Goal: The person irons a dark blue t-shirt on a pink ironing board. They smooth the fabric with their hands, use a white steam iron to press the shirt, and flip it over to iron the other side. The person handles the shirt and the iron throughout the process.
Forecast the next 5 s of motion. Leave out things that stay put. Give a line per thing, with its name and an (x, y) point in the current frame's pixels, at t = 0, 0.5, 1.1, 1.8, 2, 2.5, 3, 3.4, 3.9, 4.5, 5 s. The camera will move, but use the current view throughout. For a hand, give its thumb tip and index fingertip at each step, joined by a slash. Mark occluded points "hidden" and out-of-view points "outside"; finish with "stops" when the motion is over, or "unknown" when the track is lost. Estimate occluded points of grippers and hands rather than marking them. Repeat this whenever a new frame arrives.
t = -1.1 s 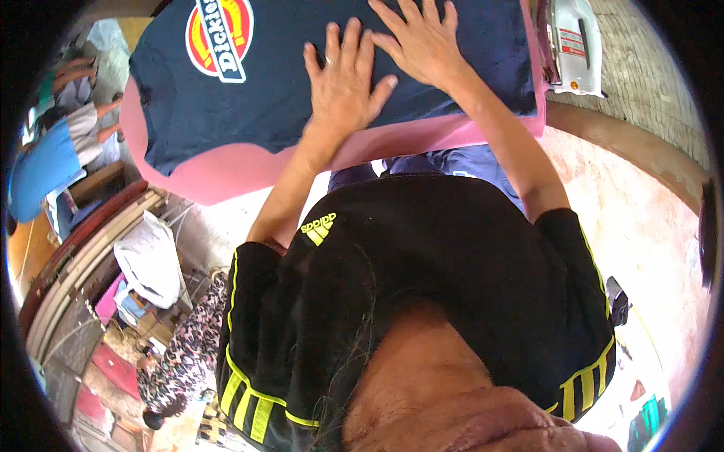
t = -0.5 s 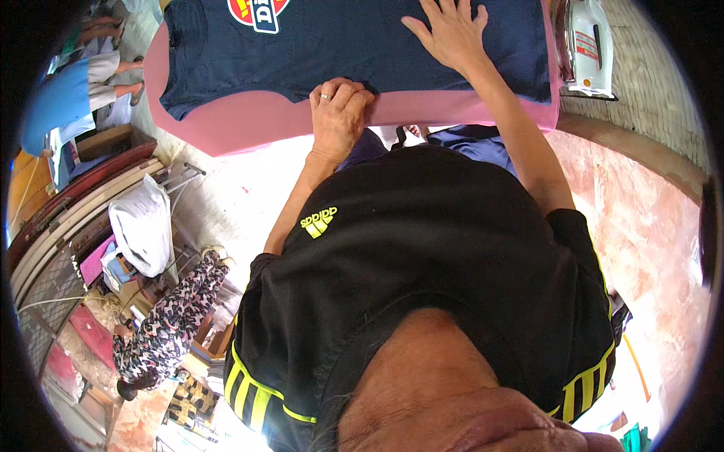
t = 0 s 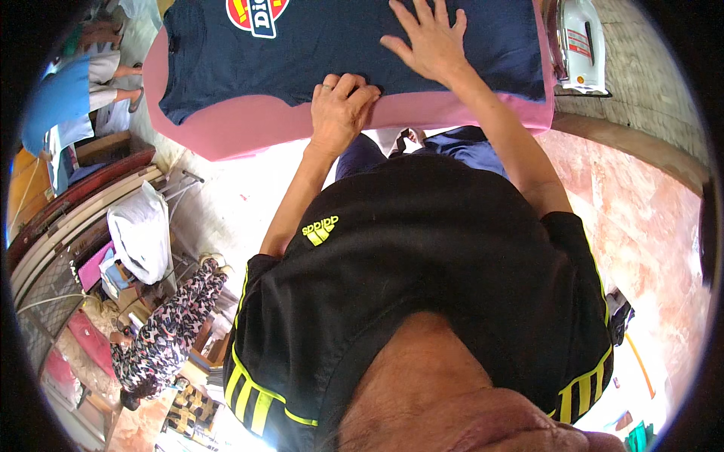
white steam iron: (579, 43) (579, 43) (579, 55) (520, 41) (502, 44) (496, 71) (426, 67) outside outside outside (522, 15)
dark blue Dickies t-shirt: (339, 32) (346, 24) (352, 28) (355, 28) (346, 34) (341, 21) stops
left hand: (374, 100)/(372, 92) (344, 78)/(318, 49) (477, 100)/(482, 94) (469, 120)/(491, 102) (471, 118)/(487, 100) (404, 54)/(375, 14) (329, 63)/(293, 45) (317, 53)/(294, 41) (337, 0)/outside (407, 2)/outside (425, 5)/outside
right hand: (387, 40)/(397, 2) (502, 57)/(524, 26) (584, 23)/(583, 27) outside outside (478, 3)/(497, 8) (400, 35)/(427, 32) outside outside outside outside

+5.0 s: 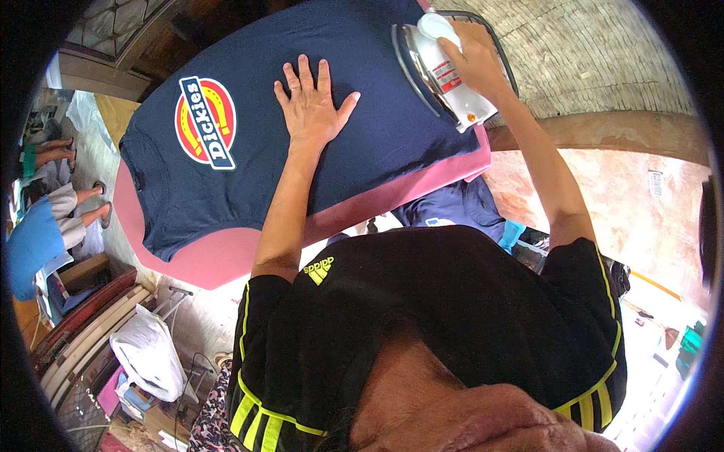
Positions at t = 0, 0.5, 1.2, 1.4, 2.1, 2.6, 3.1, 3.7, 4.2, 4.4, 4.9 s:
white steam iron: (441, 72) (444, 59) (449, 115) (443, 142) (350, 186) (343, 164) (294, 49) (448, 64) (375, 71) (389, 105) (428, 120)
left hand: (355, 94)/(322, 60) (350, 96)/(320, 60) (395, 161)/(365, 122) (377, 162)/(344, 130) (259, 213)/(240, 206) (165, 216)/(143, 231) (167, 219)/(146, 234) (166, 217)/(145, 232) (159, 218)/(138, 234) (157, 220)/(137, 234) (152, 225)/(146, 234)
right hand: (441, 39)/(445, 33) outside (435, 69)/(442, 69) (441, 118)/(448, 110) (331, 177)/(347, 159) (329, 145)/(348, 138) (257, 12)/(274, 6) (447, 31)/(458, 23) (346, 26)/(360, 25) (372, 71)/(383, 66) (422, 97)/(428, 89)

